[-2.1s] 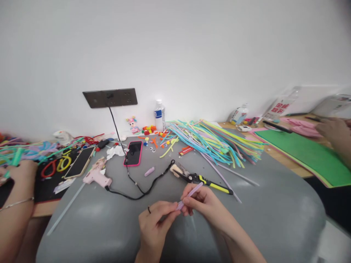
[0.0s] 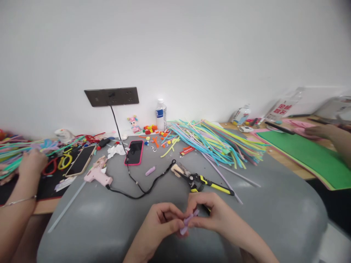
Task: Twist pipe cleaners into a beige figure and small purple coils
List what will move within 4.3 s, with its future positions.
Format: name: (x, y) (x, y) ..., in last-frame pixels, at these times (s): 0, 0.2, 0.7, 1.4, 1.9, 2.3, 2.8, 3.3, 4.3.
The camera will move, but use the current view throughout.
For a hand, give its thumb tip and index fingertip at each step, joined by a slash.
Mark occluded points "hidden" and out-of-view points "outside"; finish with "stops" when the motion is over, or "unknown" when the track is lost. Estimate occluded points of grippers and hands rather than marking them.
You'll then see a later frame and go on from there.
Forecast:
short purple pipe cleaner: (187, 222) (184, 213) (184, 212) (183, 226) (175, 201) (179, 204) (180, 211) (181, 213) hidden
left hand: (186, 222)/(185, 221) (185, 220)/(182, 215) (181, 212)/(180, 213) (181, 222)/(180, 224) (171, 203)/(171, 205) (174, 207)/(174, 211) (179, 210)/(180, 216) (180, 213)/(180, 219) (151, 165)/(151, 160)
right hand: (183, 223)/(187, 222) (184, 213)/(187, 214) (183, 214)/(188, 216) (185, 235)/(188, 220) (180, 203)/(179, 200) (180, 207)/(181, 196) (186, 213)/(183, 210) (186, 217)/(184, 214) (198, 202)/(206, 177)

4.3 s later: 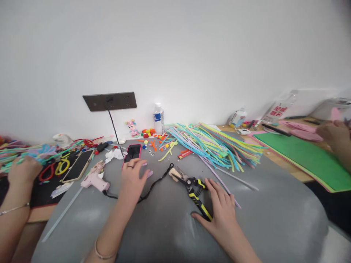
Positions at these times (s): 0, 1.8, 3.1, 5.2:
beige pipe cleaner figure: (175, 174) (166, 179) (187, 205) (108, 209)
black and yellow pliers: (195, 188) (199, 172) (202, 172) (202, 172)
left hand: (148, 169)/(148, 165) (167, 184)/(163, 170) (175, 206)/(186, 198) (109, 218)/(91, 203)
right hand: (197, 207)/(204, 181) (201, 181)/(203, 167) (190, 201)/(181, 189) (199, 180)/(195, 184)

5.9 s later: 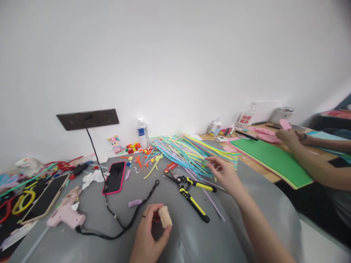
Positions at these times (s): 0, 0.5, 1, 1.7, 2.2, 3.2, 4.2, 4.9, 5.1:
beige pipe cleaner figure: (165, 217) (164, 218) (157, 215) (151, 221) (157, 241) (159, 252) (142, 229) (149, 223) (153, 230)
long beige pipe cleaner: hidden (178, 147) (179, 154) (180, 178) (168, 186) (162, 187) (178, 203) (215, 254) (212, 216)
left hand: (165, 225)/(163, 209) (164, 227)/(163, 210) (161, 224)/(154, 207) (152, 223)/(153, 207) (156, 248)/(154, 234) (159, 254)/(156, 245) (140, 230)/(135, 230) (152, 224)/(147, 222) (156, 231)/(152, 228)
right hand: (207, 163)/(205, 161) (184, 154)/(183, 156) unknown

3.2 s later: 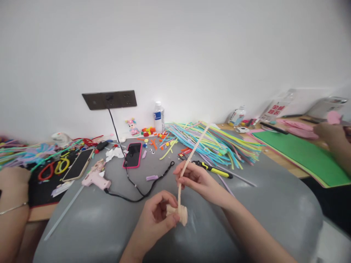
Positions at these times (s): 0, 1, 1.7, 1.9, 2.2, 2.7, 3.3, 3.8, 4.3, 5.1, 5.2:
beige pipe cleaner figure: (178, 214) (162, 195) (167, 193) (171, 198) (179, 213) (167, 193) (167, 202) (134, 212) (86, 205) (130, 175) (131, 174)
long beige pipe cleaner: (189, 159) (201, 176) (239, 220) (239, 189) (195, 164) (228, 186) (207, 167) (157, 148) stops
pink hot glue gun: (95, 177) (95, 177) (95, 177) (95, 177) (95, 177) (95, 177) (95, 177) (95, 177) (93, 176) (160, 171) (162, 172)
left hand: (179, 215)/(175, 210) (162, 195)/(156, 195) (170, 193)/(165, 192) (175, 199)/(170, 197) (182, 212)/(177, 208) (168, 191)/(165, 186) (167, 198)/(162, 195) (130, 212)/(127, 209) (78, 214)/(76, 209) (127, 178)/(125, 173) (128, 178)/(126, 173)
right hand: (178, 179)/(176, 175) (176, 187)/(181, 190) (173, 204)/(176, 210) (177, 203)/(178, 207) (177, 210)/(181, 214) (180, 198)/(183, 202) (183, 166)/(181, 165) (161, 144)/(163, 142) (94, 187)/(100, 174) (165, 176)/(163, 190) (166, 177)/(164, 191)

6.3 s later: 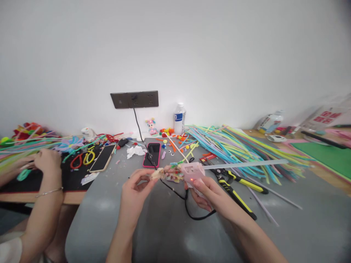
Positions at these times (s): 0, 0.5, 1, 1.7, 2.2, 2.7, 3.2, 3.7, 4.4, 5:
beige pipe cleaner figure: (157, 174) (155, 173) (142, 185) (109, 221) (144, 193) (169, 184) (181, 188) (192, 193) (201, 199) (204, 204)
long beige pipe cleaner: (180, 150) (180, 150) (180, 150) (180, 150) (180, 150) (193, 139) (208, 162) (225, 163) (194, 180) (195, 172)
pink hot glue gun: (190, 174) (189, 175) (163, 153) (117, 165) (121, 167) stops
left hand: (157, 179)/(154, 174) (154, 178)/(150, 174) (140, 189)/(134, 186) (103, 227)/(100, 221) (140, 199)/(135, 193) (165, 187)/(161, 183) (177, 190)/(175, 186) (187, 194)/(186, 187) (194, 197)/(198, 191) (197, 203)/(199, 197)
right hand: (193, 180)/(191, 194) (193, 183)/(195, 196) (166, 153)/(159, 167) (124, 173)/(122, 163) (185, 156)/(186, 157) (195, 147)/(197, 152) (235, 158)/(233, 160) (246, 188)/(241, 181) (213, 197)/(208, 187) (207, 194)/(207, 186)

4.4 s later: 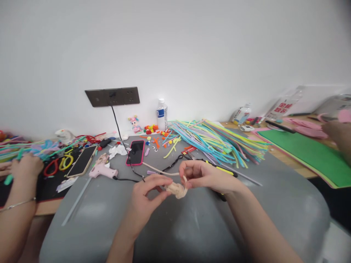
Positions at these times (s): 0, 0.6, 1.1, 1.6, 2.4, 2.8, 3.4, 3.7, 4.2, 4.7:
beige pipe cleaner figure: (177, 190) (179, 194) (178, 195) (177, 192) (179, 194) (177, 193) (180, 194) (180, 195) stops
long beige pipe cleaner: (167, 174) (169, 166) (169, 164) (168, 165) (168, 165) (168, 166) (168, 168) (166, 166) (167, 165) (163, 169)
left hand: (170, 190)/(173, 183) (173, 195)/(175, 189) (173, 195)/(174, 189) (171, 194)/(172, 188) (172, 195)/(173, 190) (172, 195)/(172, 188) (174, 195)/(174, 190) stops
right hand: (184, 187)/(183, 179) (180, 185)/(182, 177) (178, 184)/(179, 177) (177, 182)/(177, 176) (178, 185)/(180, 180) (179, 181)/(178, 177) (178, 180)/(177, 176) (179, 185)/(175, 178) (179, 190)/(174, 179) (178, 186)/(175, 183)

